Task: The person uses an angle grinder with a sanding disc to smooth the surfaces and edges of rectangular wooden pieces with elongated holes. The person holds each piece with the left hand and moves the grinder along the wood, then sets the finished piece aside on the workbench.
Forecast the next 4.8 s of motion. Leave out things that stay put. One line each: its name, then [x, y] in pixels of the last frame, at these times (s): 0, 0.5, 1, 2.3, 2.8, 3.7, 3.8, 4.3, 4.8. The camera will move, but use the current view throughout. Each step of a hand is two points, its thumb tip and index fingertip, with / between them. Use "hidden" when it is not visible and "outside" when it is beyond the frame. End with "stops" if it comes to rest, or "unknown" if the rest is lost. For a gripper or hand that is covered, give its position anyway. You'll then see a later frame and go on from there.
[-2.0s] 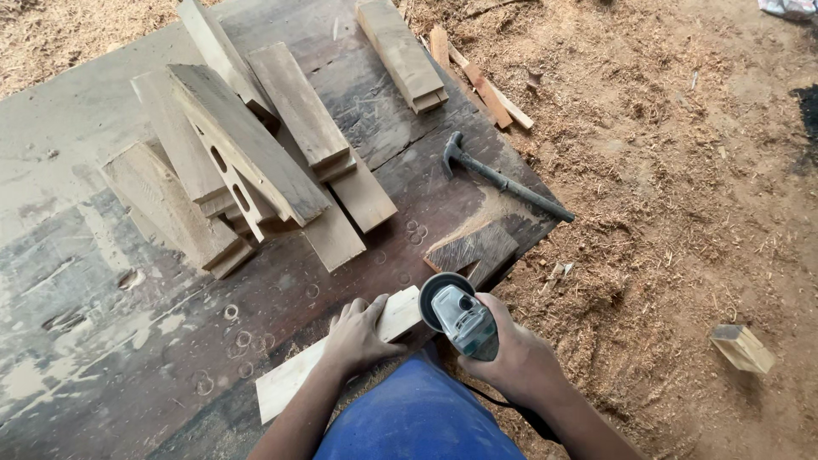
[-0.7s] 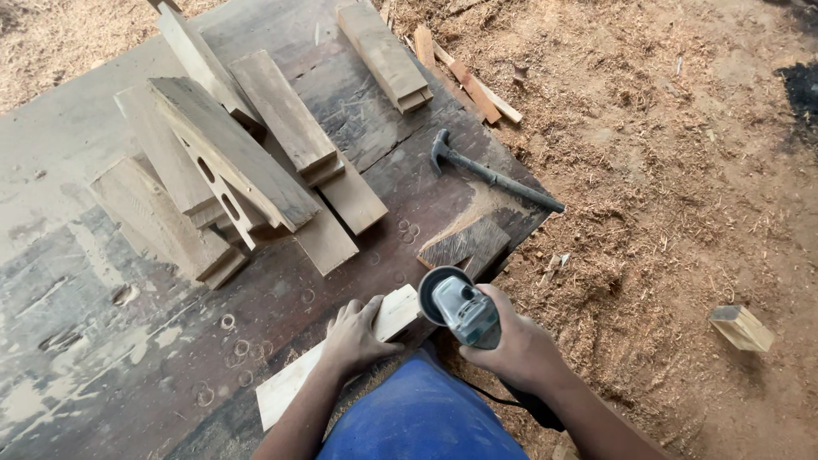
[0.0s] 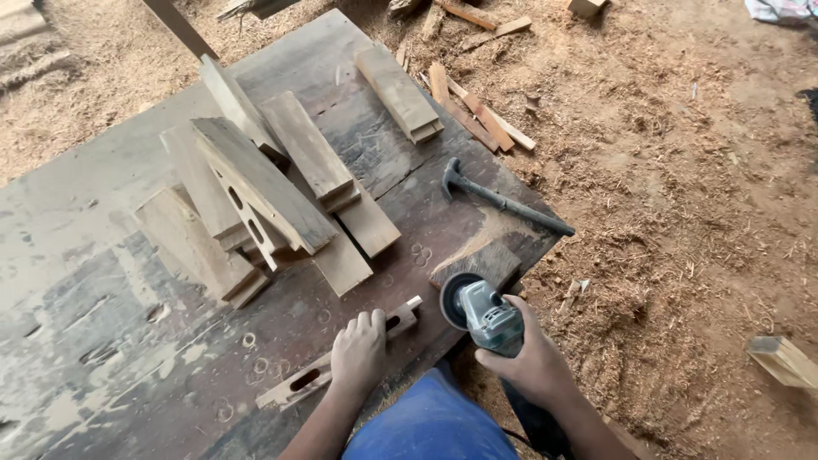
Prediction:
angle grinder with sanding disc: [489, 319] [446, 319] [442, 318] [444, 316] [484, 305] [469, 330] [462, 335] [421, 358] [417, 363]
pale wooden piece with elongated holes: [339, 356] [334, 364] [334, 366] [335, 365] [322, 340] [307, 390] [305, 395] [305, 414] [306, 415]
left hand: [385, 344]/[377, 318] [394, 362]/[370, 337] [394, 362]/[372, 339] [394, 361]/[372, 338] [343, 329]/[326, 323] [355, 367]/[323, 337] [357, 380]/[334, 347] [348, 387]/[348, 371] [355, 391]/[348, 372]
right hand: [477, 357]/[510, 296] [440, 358]/[463, 295] [439, 356]/[459, 290] [441, 354]/[461, 291] [471, 343]/[504, 286] [458, 369]/[490, 302] [451, 376]/[481, 305] [420, 404]/[436, 328] [414, 409]/[431, 332]

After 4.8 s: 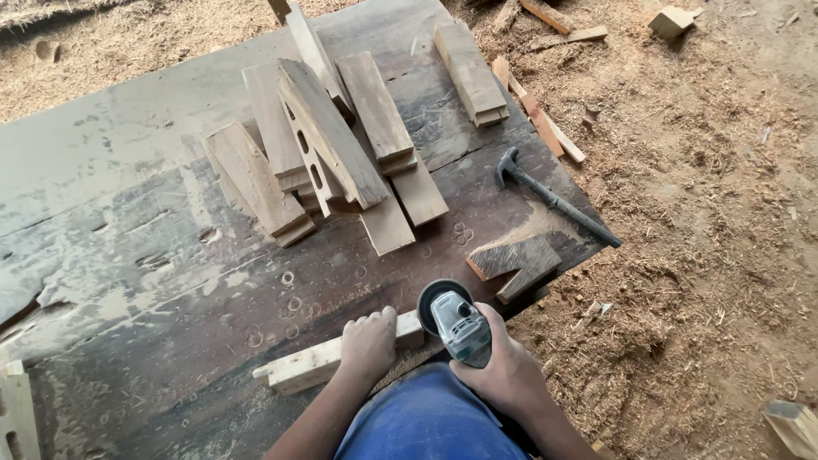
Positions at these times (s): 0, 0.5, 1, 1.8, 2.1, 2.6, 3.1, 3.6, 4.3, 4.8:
angle grinder with sanding disc: [461, 327] [457, 326] [459, 325] [462, 322] [457, 325] [456, 328] [456, 327] [484, 320] [458, 311] [443, 305]
pale wooden piece with elongated holes: [341, 355] [339, 353] [339, 350] [343, 353] [343, 355] [342, 355] [342, 355] [346, 355] [331, 339] [330, 342]
left hand: [389, 345]/[386, 326] [391, 347]/[388, 323] [386, 343]/[387, 325] [389, 344]/[384, 300] [389, 343]/[385, 300] [389, 340]/[385, 299] [389, 341]/[385, 299] [391, 342]/[387, 298] [386, 329]/[376, 284] [379, 331]/[377, 289]
right hand: [452, 368]/[479, 302] [447, 365]/[475, 301] [451, 365]/[478, 302] [453, 365]/[484, 297] [450, 366]/[477, 298] [451, 367]/[477, 297] [451, 368]/[475, 299] [474, 360]/[506, 297] [448, 354]/[482, 289] [434, 346]/[462, 281]

